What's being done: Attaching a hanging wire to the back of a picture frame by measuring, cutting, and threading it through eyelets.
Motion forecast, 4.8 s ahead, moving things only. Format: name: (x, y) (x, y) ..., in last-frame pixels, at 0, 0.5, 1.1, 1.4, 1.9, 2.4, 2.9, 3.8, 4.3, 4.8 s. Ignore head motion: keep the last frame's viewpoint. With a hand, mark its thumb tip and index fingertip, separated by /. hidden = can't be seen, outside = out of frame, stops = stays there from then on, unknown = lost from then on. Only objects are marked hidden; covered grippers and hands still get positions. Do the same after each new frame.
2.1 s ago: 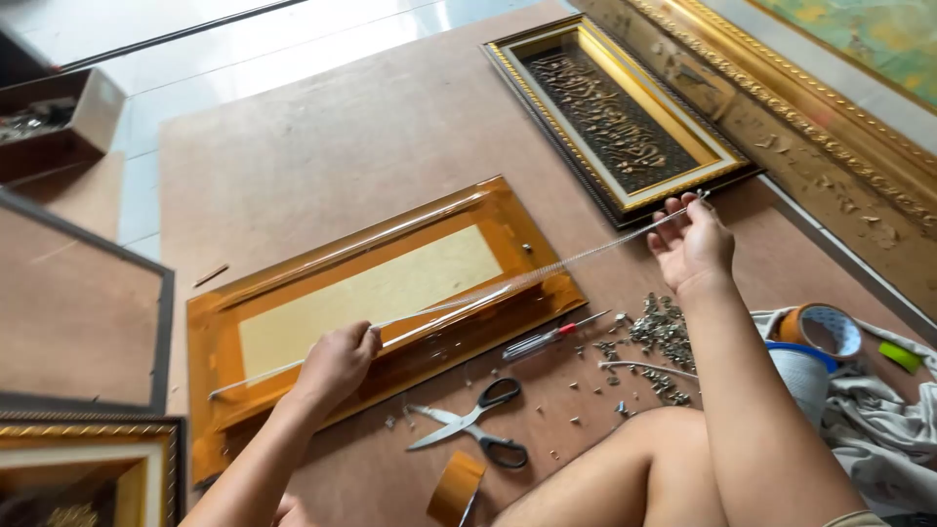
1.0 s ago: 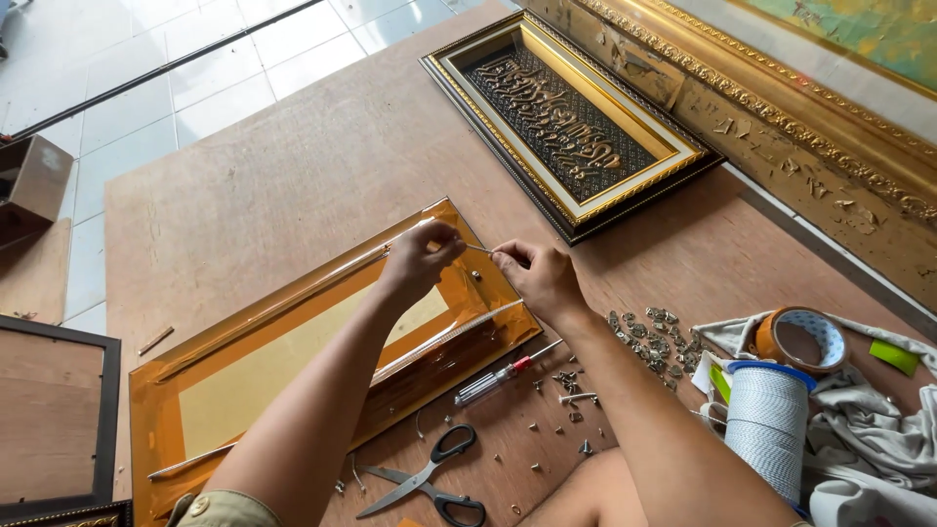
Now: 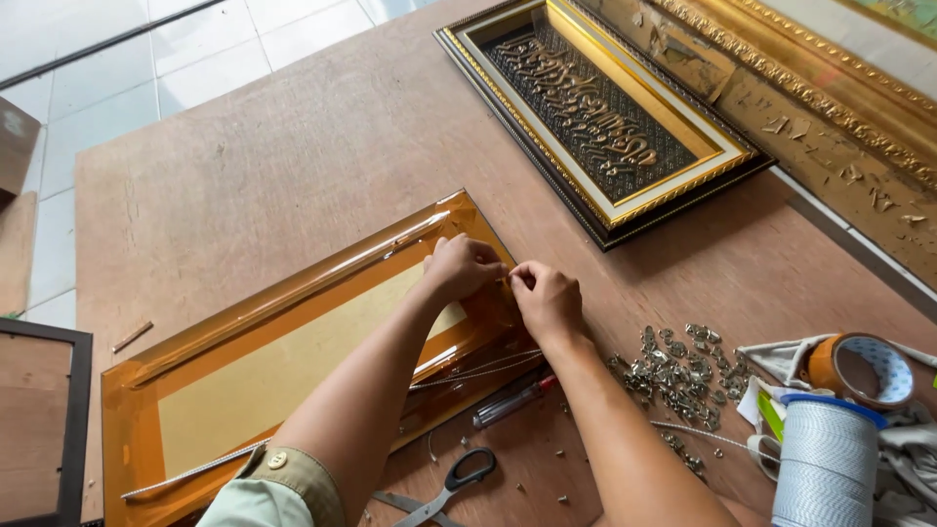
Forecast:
white hanging cord: (439, 381) (437, 377) (439, 381) (439, 380) (438, 380) (440, 381) (442, 380) (442, 382) (424, 399) (301, 460)
left hand: (505, 271)/(500, 270) (493, 273)/(492, 271) (495, 277)/(491, 270) (494, 272)/(491, 267) (493, 274)/(492, 268) (496, 279)/(494, 270) (493, 281)/(493, 272) (495, 273)/(500, 264) (487, 269)/(491, 273) (428, 443)/(421, 424)
right hand: (515, 281)/(511, 279) (512, 290)/(511, 293) (510, 292)/(508, 292) (508, 289)/(507, 290) (511, 290)/(510, 294) (511, 288)/(508, 294) (509, 288)/(508, 292) (511, 283)/(510, 285) (500, 272)/(490, 282) (486, 362)/(498, 341)

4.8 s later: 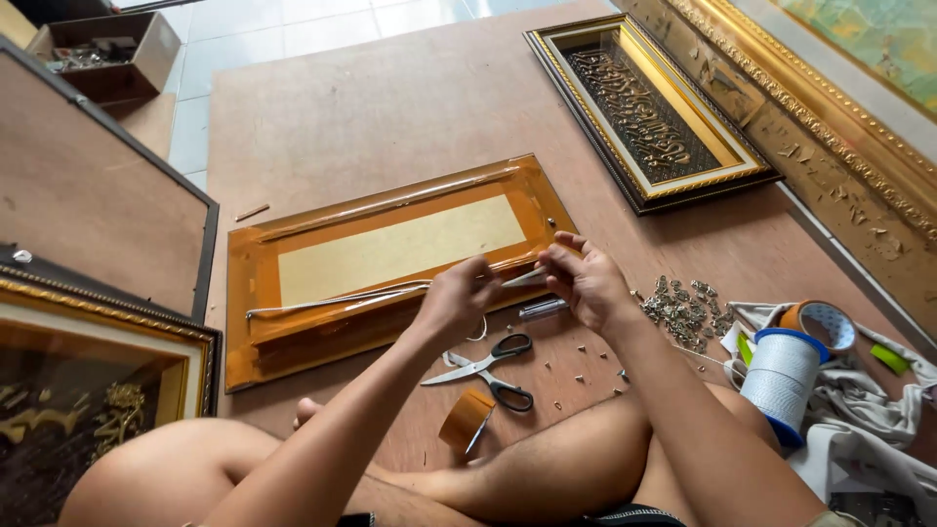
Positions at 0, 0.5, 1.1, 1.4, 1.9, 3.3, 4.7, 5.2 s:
white hanging cord: (410, 288) (366, 307) (376, 303) (419, 296) (406, 288) stops
black-handled scissors: (480, 367) (486, 381) (499, 367) (565, 354) (531, 260) stops
left hand: (507, 288)/(499, 281) (434, 298)/(437, 297) (447, 273)/(448, 274) (419, 260)/(420, 260) (483, 285)/(480, 281) (472, 290)/(472, 290) (488, 296)/(486, 286) (486, 299)/(483, 291)
right hand: (555, 245)/(564, 237) (511, 399)/(509, 365) (527, 383)/(530, 378) (584, 369)/(573, 365) (480, 281)/(509, 278) (495, 279)/(520, 276) stops

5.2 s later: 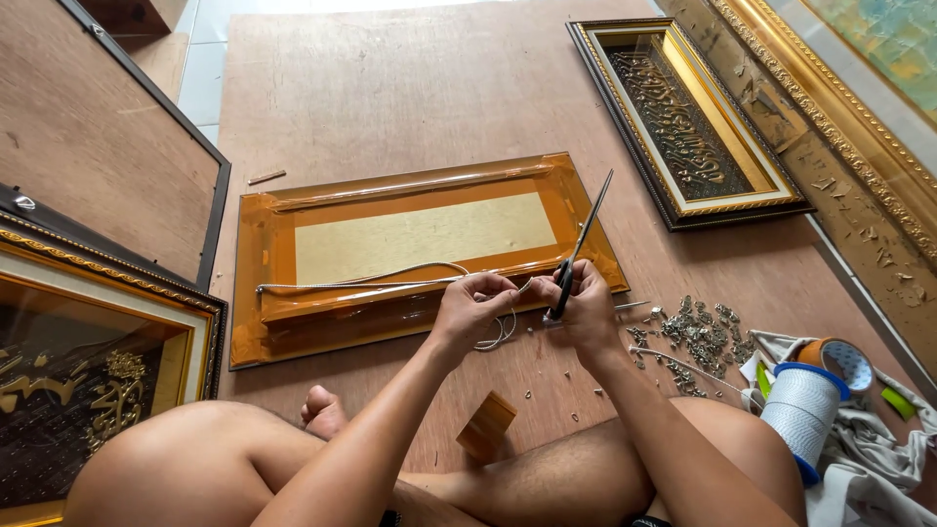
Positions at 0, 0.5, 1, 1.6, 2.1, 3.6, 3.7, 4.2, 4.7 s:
white hanging cord: (439, 280) (439, 280) (437, 280) (435, 281) (409, 284) stops
black-handled scissors: (572, 259) (570, 260) (568, 262) (561, 264) (508, 306) (500, 300) stops
left hand: (522, 299)/(517, 289) (518, 301)/(517, 290) (516, 303)/(514, 294) (522, 298)/(520, 289) (483, 262)/(481, 259) (490, 287)/(494, 281) stops
right hand: (533, 280)/(558, 279) (531, 282)/(557, 279) (527, 284)/(553, 280) (522, 289)/(548, 285) (501, 342)/(519, 326) (489, 337)/(526, 349) (486, 334)/(524, 351) (490, 335)/(527, 350) (494, 336)/(530, 349)

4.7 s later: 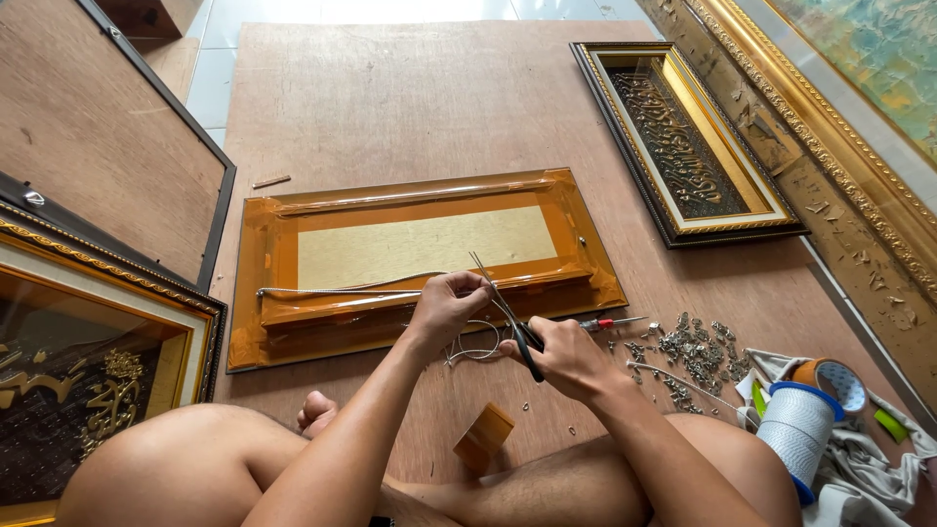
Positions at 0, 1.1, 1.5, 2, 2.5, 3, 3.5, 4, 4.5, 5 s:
white hanging cord: (416, 291) (410, 294) (452, 289) (397, 290) (409, 290) (433, 289) (435, 290) (435, 289) (447, 286) (498, 317)
black-handled scissors: (508, 310) (522, 313) (525, 349) (491, 388) stops
left hand: (492, 296)/(494, 291) (483, 281)/(484, 278) (457, 254)/(455, 253) (464, 275)/(462, 272) (482, 276)/(481, 274) (519, 293)/(520, 294) (520, 302)/(513, 290) (526, 309)/(527, 301) (531, 291)/(534, 280) (581, 227)/(580, 224)
right hand: (500, 347)/(535, 362) (518, 360)/(546, 361) (539, 383)/(548, 350) (519, 420)/(516, 381) (526, 411)/(517, 396) (513, 301)/(506, 284) (536, 285)/(527, 280) (519, 308)/(518, 284) (568, 263)/(561, 266) (614, 241)/(612, 245)

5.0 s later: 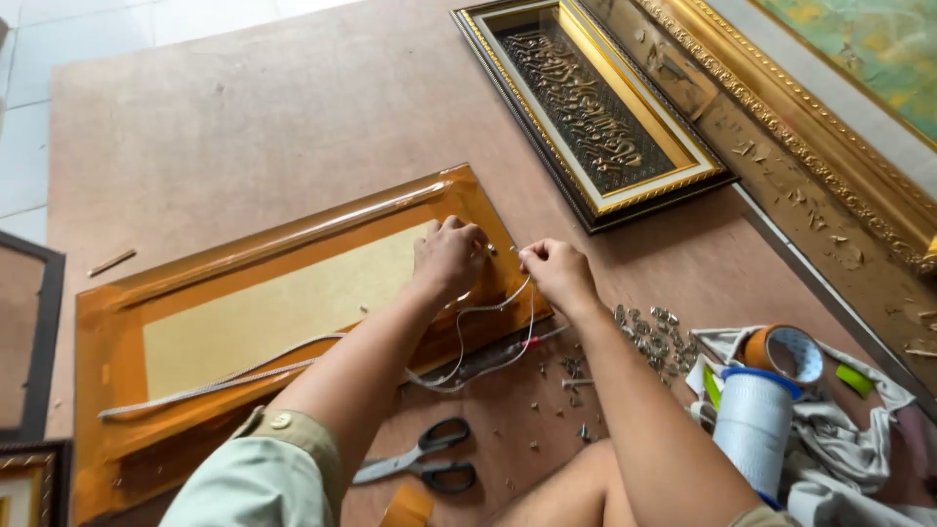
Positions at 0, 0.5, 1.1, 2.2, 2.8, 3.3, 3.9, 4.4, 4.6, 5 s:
white hanging cord: (410, 376) (428, 390) (438, 391) (436, 392) (439, 390) (435, 396) (439, 385) (456, 327) (386, 352) (387, 353)
left hand: (481, 250)/(482, 246) (492, 246)/(491, 250) (495, 244)/(495, 244) (497, 250)/(498, 247) (500, 250)/(498, 247) (501, 230)/(502, 232) (508, 244)/(512, 231) (519, 245)/(497, 252) (480, 334)/(480, 311) (520, 332)/(492, 313)
right hand: (521, 259)/(522, 261) (518, 259)/(519, 261) (513, 262)/(516, 263) (509, 262)/(511, 267) (508, 261)/(509, 264) (508, 259)/(510, 260) (507, 249)/(512, 241) (549, 218)/(539, 222) (539, 223)/(535, 229) (541, 244)/(532, 251)

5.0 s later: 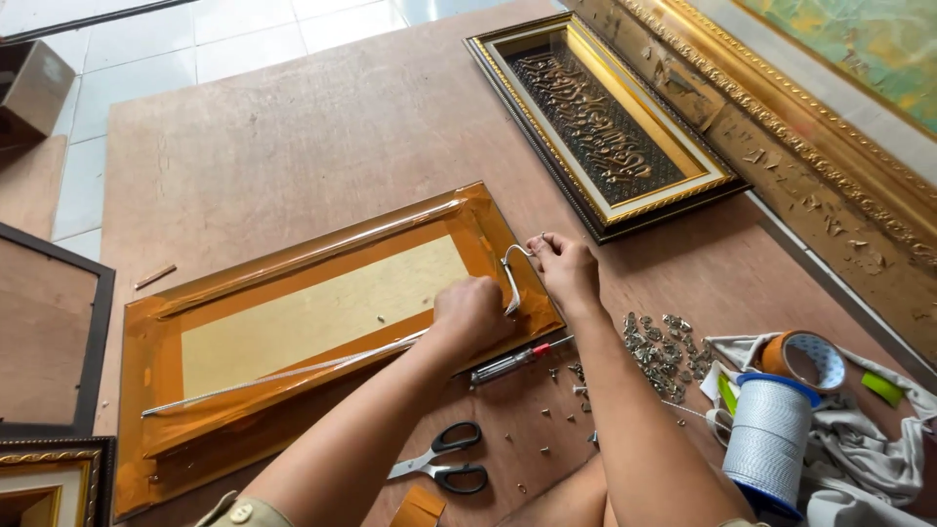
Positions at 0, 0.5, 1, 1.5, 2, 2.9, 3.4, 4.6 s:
white hanging cord: (388, 348) (330, 342) (327, 349) (335, 346) stops
left hand: (516, 330)/(491, 313) (520, 249)/(522, 255) (499, 264)/(500, 256) (503, 259)/(508, 258) stops
right hand: (533, 244)/(526, 251) (560, 198)/(547, 198) (518, 281)/(527, 271) (522, 277)/(517, 273) (520, 277)/(517, 270) (527, 268)/(525, 254) stops

